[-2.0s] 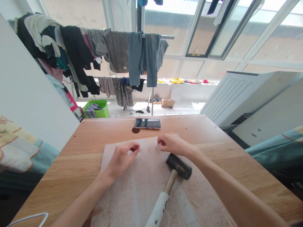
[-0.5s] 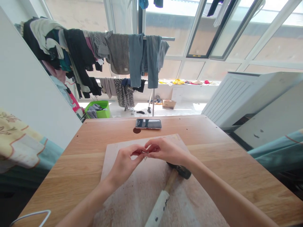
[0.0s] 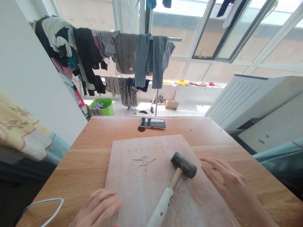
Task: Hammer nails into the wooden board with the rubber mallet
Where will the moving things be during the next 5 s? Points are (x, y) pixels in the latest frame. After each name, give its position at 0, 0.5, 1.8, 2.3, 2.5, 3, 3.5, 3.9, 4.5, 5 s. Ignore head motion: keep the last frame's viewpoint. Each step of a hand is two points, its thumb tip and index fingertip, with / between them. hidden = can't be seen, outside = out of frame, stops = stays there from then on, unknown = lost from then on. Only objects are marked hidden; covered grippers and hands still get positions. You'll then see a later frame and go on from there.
rubber mallet with white grip: (174, 182) (174, 182) (174, 182) (190, 182) (196, 181) (211, 181) (211, 183) (210, 183) (209, 164) (209, 165)
pale wooden board: (155, 183) (135, 184) hidden (163, 180) stops
steel nail: hidden hidden hidden hidden hidden (173, 148) (185, 146) stops
left hand: (114, 213)/(122, 200) (89, 220)/(94, 199) unknown
right hand: (202, 169)/(197, 164) (187, 184)/(184, 171) unknown

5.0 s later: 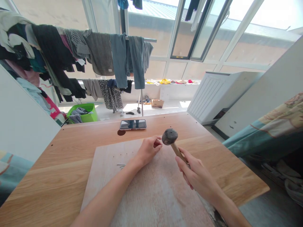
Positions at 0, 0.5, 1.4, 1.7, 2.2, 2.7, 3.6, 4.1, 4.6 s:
rubber mallet with white grip: (182, 160) (180, 162) (191, 171) (190, 172) (191, 172) (185, 169) (172, 163) (180, 171) (180, 169)
steel nail: hidden hidden (150, 159) (157, 155) (156, 147) (154, 146) stops
left hand: (161, 146)/(164, 141) (162, 147)/(164, 141) (147, 158)/(151, 159) (148, 163)/(153, 161) (152, 149)/(157, 149) (154, 147)/(156, 147) (153, 148)/(156, 142) unknown
right hand: (176, 156)/(172, 149) (175, 159)/(170, 153) (186, 170)/(182, 162) (185, 172)/(181, 163) (187, 171)/(182, 164) (180, 167)/(176, 159) (167, 161)/(163, 153) (177, 171)/(173, 164) (177, 169)/(174, 161)

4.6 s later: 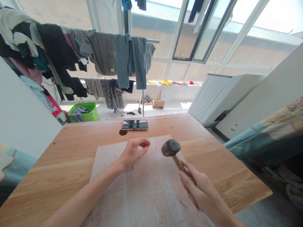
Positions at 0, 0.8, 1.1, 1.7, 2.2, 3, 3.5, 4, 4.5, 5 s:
rubber mallet with white grip: (183, 170) (167, 163) (167, 164) (174, 168) (173, 168) (157, 163) (164, 166) (166, 166) (165, 166) (154, 163)
steel nail: hidden hidden hidden (143, 160) (141, 150) (140, 150) (141, 150) (141, 150) (141, 150) hidden
steel nail: hidden hidden hidden hidden hidden hidden (123, 166) (132, 151) (136, 150) (135, 151)
left hand: (148, 148)/(149, 148) (148, 149)/(151, 145) (144, 151)/(148, 146) (135, 163)/(142, 164) (140, 149)/(142, 150) (140, 151)/(143, 146) (116, 167)/(119, 168) (128, 153)/(130, 155) (133, 152)/(137, 153) (134, 152)/(136, 150)
right hand: (179, 170)/(176, 162) (163, 162)/(158, 155) (163, 164)/(159, 156) (170, 167)/(166, 160) (169, 167)/(165, 160) (153, 163)/(150, 157) (160, 167)/(157, 159) (163, 167)/(159, 159) (161, 165)/(157, 159) (149, 162)/(146, 156)

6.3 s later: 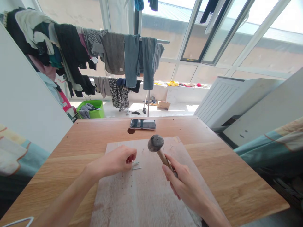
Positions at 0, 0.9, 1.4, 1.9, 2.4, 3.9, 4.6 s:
rubber mallet with white grip: (167, 165) (168, 164) (162, 163) (154, 164) (152, 166) (154, 164) (146, 166)
steel nail: (133, 161) (135, 150) (137, 150) (136, 151) hidden hidden hidden
steel nail: (135, 165) (135, 165) (135, 165) hidden hidden (131, 151) (129, 153)
left hand: (128, 164)/(129, 165) (134, 151)/(134, 156) (136, 151)/(139, 148) (136, 152)/(137, 148) (134, 157)/(132, 155) (130, 151)/(132, 151) (129, 154)/(129, 149)
right hand: (163, 165)/(159, 159) (165, 165)/(160, 159) (158, 163)/(154, 157) (149, 164)/(145, 158) (148, 166)/(143, 161) (149, 163)/(145, 159) (143, 168)/(139, 162)

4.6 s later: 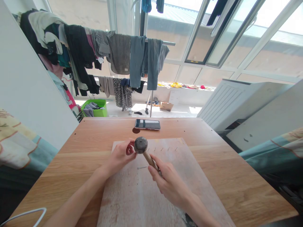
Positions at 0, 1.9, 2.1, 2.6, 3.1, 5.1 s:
rubber mallet with white grip: (153, 165) (162, 165) (162, 164) (150, 163) (143, 167) (181, 186)
pale wooden board: (154, 184) (154, 184) (154, 184) (154, 184) (154, 184) (232, 185)
steel nail: (143, 168) (129, 153) (131, 151) (130, 151) (128, 153) hidden
left hand: (135, 153)/(135, 148) (125, 154)/(126, 159) (128, 153)/(129, 158) (128, 152)/(131, 147) (125, 154)/(127, 152) (213, 200)/(203, 180)
right hand: (150, 167)/(145, 161) (159, 165)/(154, 160) (158, 165)/(153, 160) (146, 163)/(141, 159) (140, 169)/(136, 165) unknown

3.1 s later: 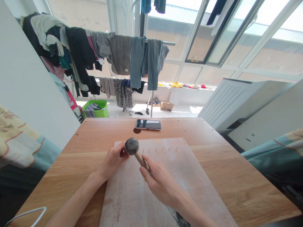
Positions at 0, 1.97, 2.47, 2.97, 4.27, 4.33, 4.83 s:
rubber mallet with white grip: (144, 166) (182, 186) stops
pale wooden board: (155, 184) (234, 184) (207, 182) (155, 181) stops
left hand: (126, 153)/(128, 152) (214, 200)/(204, 179) (186, 200)/(185, 188) unknown

